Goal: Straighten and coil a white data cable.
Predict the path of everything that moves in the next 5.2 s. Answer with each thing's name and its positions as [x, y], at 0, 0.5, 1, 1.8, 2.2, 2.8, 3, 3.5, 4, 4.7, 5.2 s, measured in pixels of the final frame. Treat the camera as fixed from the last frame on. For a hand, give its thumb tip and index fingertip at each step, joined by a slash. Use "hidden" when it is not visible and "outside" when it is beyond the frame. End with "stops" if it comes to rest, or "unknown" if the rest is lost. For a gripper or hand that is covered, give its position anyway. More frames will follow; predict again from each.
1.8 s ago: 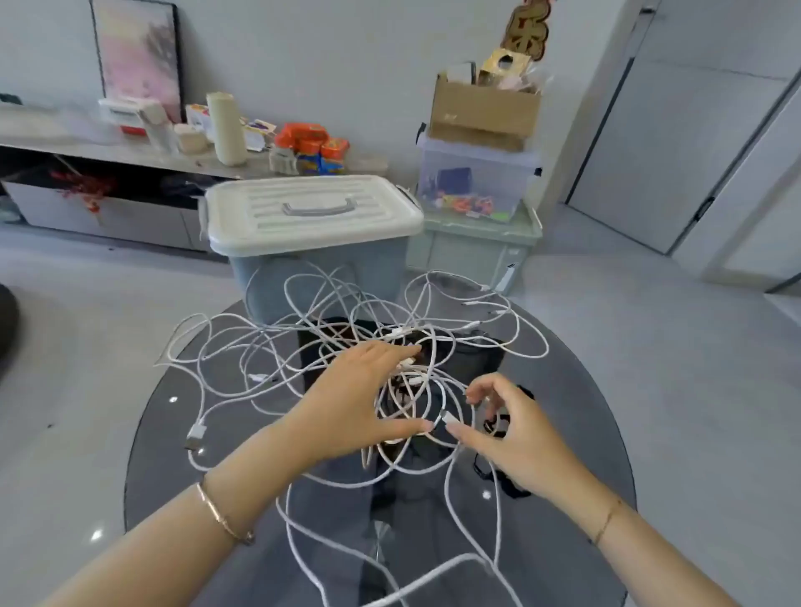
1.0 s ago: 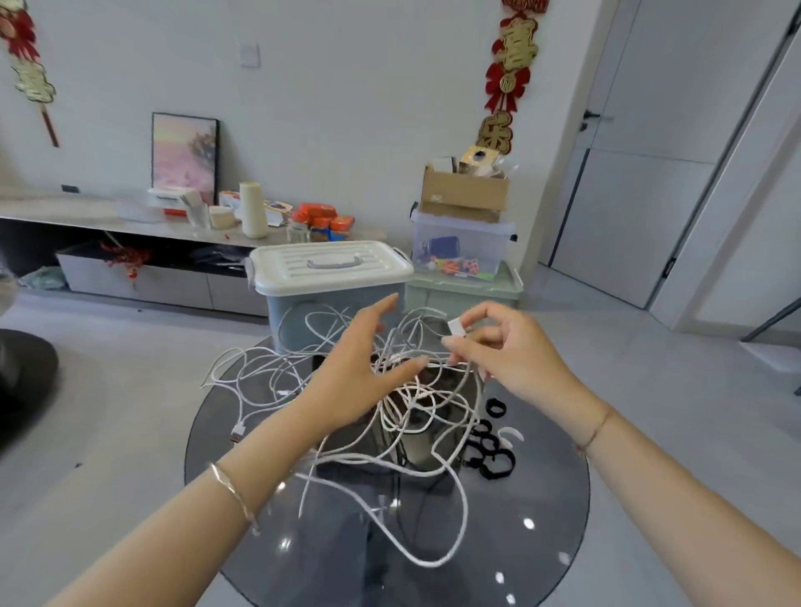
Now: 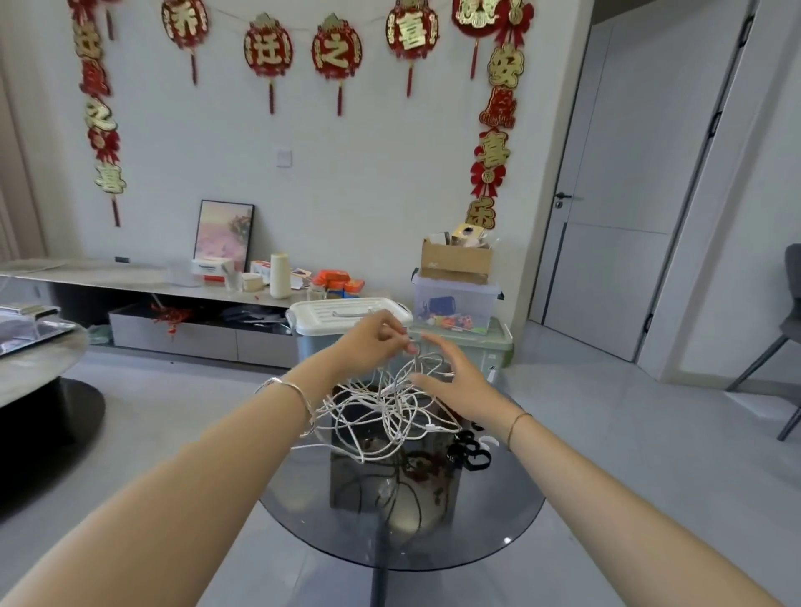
white data cable: [398, 382] [384, 246] [384, 199] [408, 281] [411, 283] [358, 283] [347, 292] [379, 283] [418, 259] [414, 271] [406, 271]
left hand: [408, 340]/[404, 338] [394, 181]/[389, 179] [383, 135]/[388, 130] [398, 282]/[368, 255] [430, 250]/[443, 279] [371, 219]/[391, 236] [363, 225]/[384, 245] [367, 238]/[382, 265] [386, 220]/[404, 250] [384, 238]/[384, 264] [384, 248]/[400, 262]
right hand: [409, 373]/[416, 330] [417, 287]/[423, 262] [423, 247]/[431, 236] [451, 240]/[449, 266] [442, 241]/[443, 235] [369, 300]/[349, 312] [353, 312]/[349, 310] [384, 283]/[389, 288] [422, 242]/[414, 257] [413, 253]/[412, 263] [416, 254]/[407, 271]

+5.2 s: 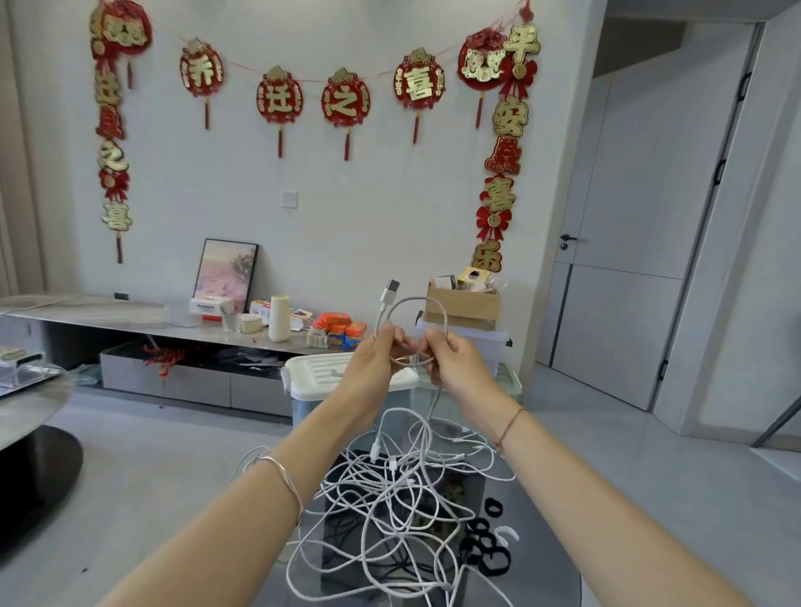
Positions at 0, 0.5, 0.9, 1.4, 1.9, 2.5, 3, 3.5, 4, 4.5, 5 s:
white data cable: [416, 357] [418, 362] [414, 349] [399, 346] [402, 371] [383, 365] [368, 383] [388, 332] [395, 324] [397, 335] [389, 367]
left hand: [390, 322]/[409, 341] [389, 317]/[393, 335] [381, 297]/[407, 320] [367, 263]/[365, 291] [419, 344]/[425, 360] [373, 351]/[374, 358] [366, 351]/[367, 358] [357, 286]/[363, 291] [411, 301]/[390, 321] [404, 311]/[403, 325] [335, 347]/[324, 361]
right hand: [427, 328]/[416, 349] [415, 335]/[424, 345] [428, 330]/[424, 346] [407, 407]/[410, 407] [417, 351]/[420, 350] [454, 351]/[449, 355] [436, 385]/[425, 402] [424, 399]/[423, 401] [424, 294]/[431, 288] [436, 300]/[426, 312] [458, 350]/[460, 371]

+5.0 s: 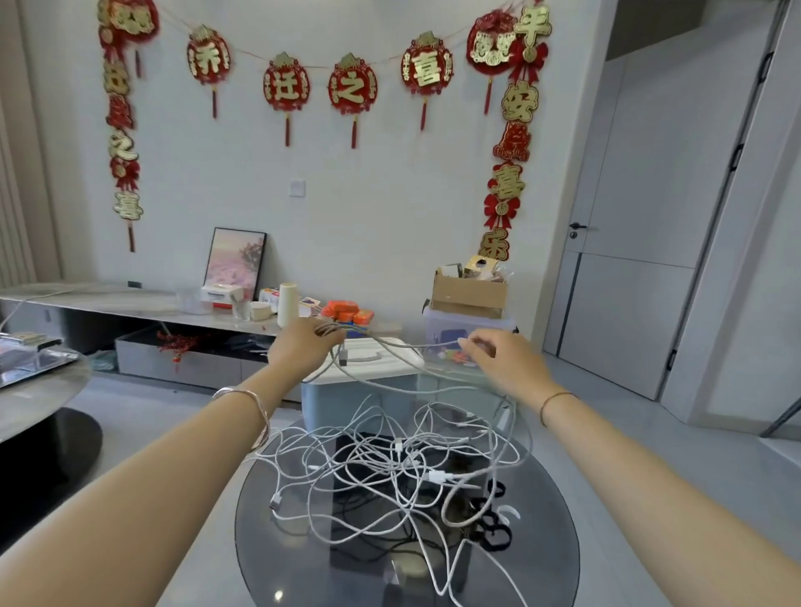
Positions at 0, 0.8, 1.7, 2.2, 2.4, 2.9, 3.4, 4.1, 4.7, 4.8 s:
white data cable: [394, 350] [374, 349] [386, 377] [390, 377] [390, 338] [371, 361] [372, 391] [392, 347] [364, 354] [363, 352]
left hand: [342, 331]/[331, 345] [359, 301]/[373, 322] [394, 335]/[407, 364] [395, 339]/[410, 359] [367, 311]/[382, 328] [360, 306]/[375, 312] [379, 340]/[396, 361] [357, 306]/[379, 320] [345, 290]/[367, 290] [344, 289]/[381, 297]
right hand: [461, 334]/[464, 354] [426, 338]/[420, 347] [413, 354]/[415, 358] [410, 345]/[402, 334] [414, 341]/[413, 347] [371, 367]/[375, 381] [386, 390]/[422, 408] [385, 370]/[382, 372] [384, 380]/[393, 420] [390, 393]/[416, 428]

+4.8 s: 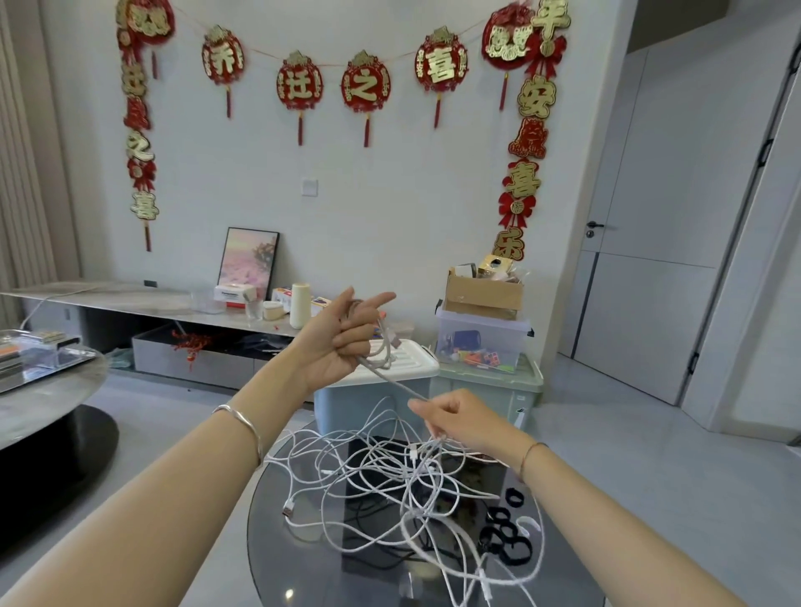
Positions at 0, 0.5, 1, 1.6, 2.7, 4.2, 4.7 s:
white data cable: [379, 357] [395, 391] [378, 340] [340, 368] [351, 403] [386, 366] [368, 360]
left hand: [360, 291]/[398, 299] [410, 379]/[432, 411] [388, 303]/[397, 339] [308, 304]/[317, 288] [339, 343]/[353, 349] [363, 309]/[401, 317] [347, 301]/[382, 299]
right hand: [408, 399]/[435, 437] [430, 361]/[469, 384] [386, 401]/[381, 336] [419, 399]/[421, 419] [463, 398]/[452, 404] [407, 340]/[392, 363] [427, 361]/[418, 376]

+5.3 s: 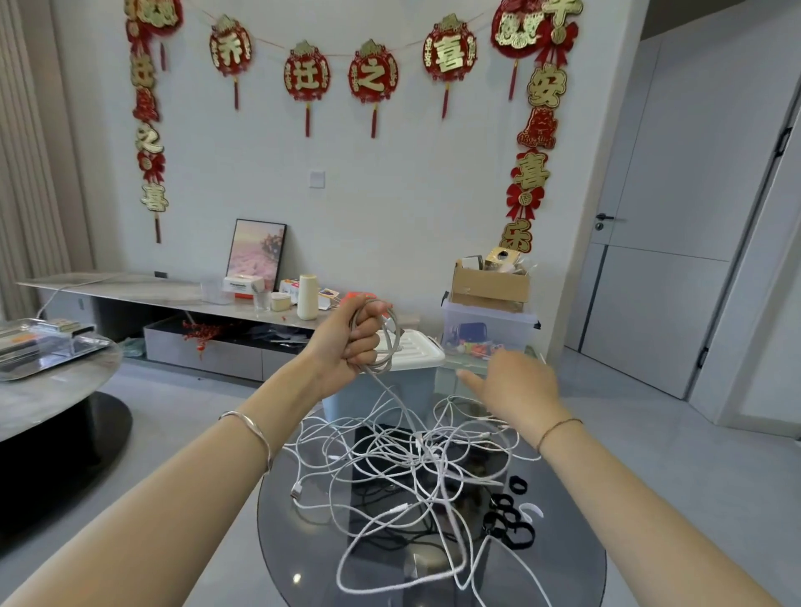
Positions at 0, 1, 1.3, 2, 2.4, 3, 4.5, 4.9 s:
white data cable: [382, 348] [400, 390] [395, 342] [343, 370] [377, 357] [363, 353] [388, 352] [420, 416]
left hand: [370, 297]/[384, 311] [411, 359]/[422, 402] [388, 316]/[404, 341] [319, 323]/[337, 314] [359, 307]/[387, 298] [346, 296]/[378, 294] [384, 309]/[412, 301] [432, 422]/[449, 437]
right hand: [453, 367]/[492, 391] [420, 366]/[412, 368] [404, 373]/[405, 347] [426, 362]/[435, 405] [389, 416]/[396, 387] [423, 377]/[427, 397] [436, 399]/[472, 428] [445, 380]/[463, 378]

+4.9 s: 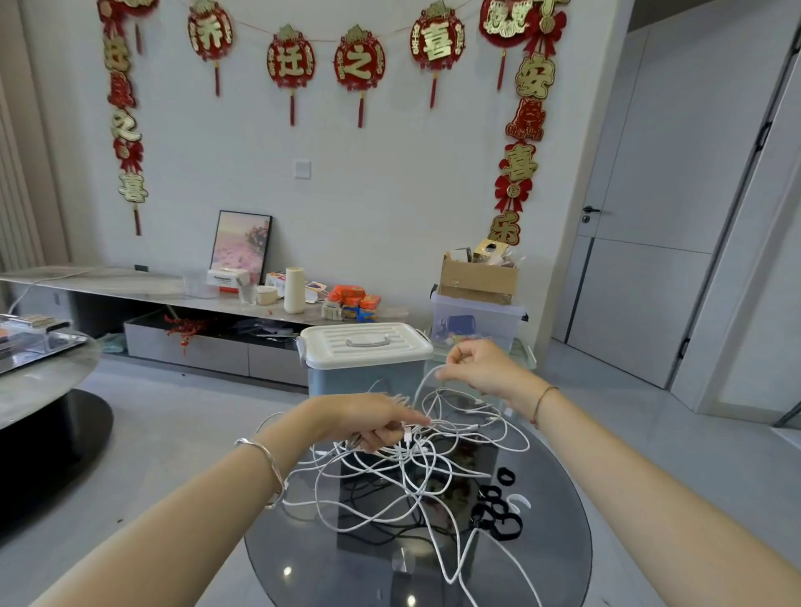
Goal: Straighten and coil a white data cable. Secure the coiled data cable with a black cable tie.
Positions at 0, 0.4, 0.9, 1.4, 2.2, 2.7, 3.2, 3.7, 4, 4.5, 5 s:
white data cable: [407, 411] [382, 371] [368, 365] [390, 428] [377, 397] [433, 420] [444, 449] [463, 480] [462, 480] [456, 476] [456, 476]
black cable tie: [504, 527] [504, 527] [504, 527] [504, 527] [504, 527] [504, 527] [504, 527] [504, 527] [504, 527] [504, 525] [522, 519]
left hand: [419, 416]/[437, 431] [388, 330]/[399, 342] [367, 324]/[391, 317] [428, 379]/[432, 433] [407, 351]/[405, 370] [454, 367]/[439, 401] [439, 412]/[438, 433] [452, 444]/[453, 465] [449, 443]/[454, 462] [442, 440]/[449, 458] [442, 440]/[448, 459]
right hand: [432, 373]/[450, 371] [399, 383]/[381, 363] [409, 409]/[411, 435] [420, 376]/[421, 376] [440, 357]/[441, 365] [451, 364]/[427, 410] [463, 403]/[454, 437] [544, 469]/[535, 466] [513, 504]/[507, 503] [504, 516]/[501, 509] [524, 496]/[513, 491]

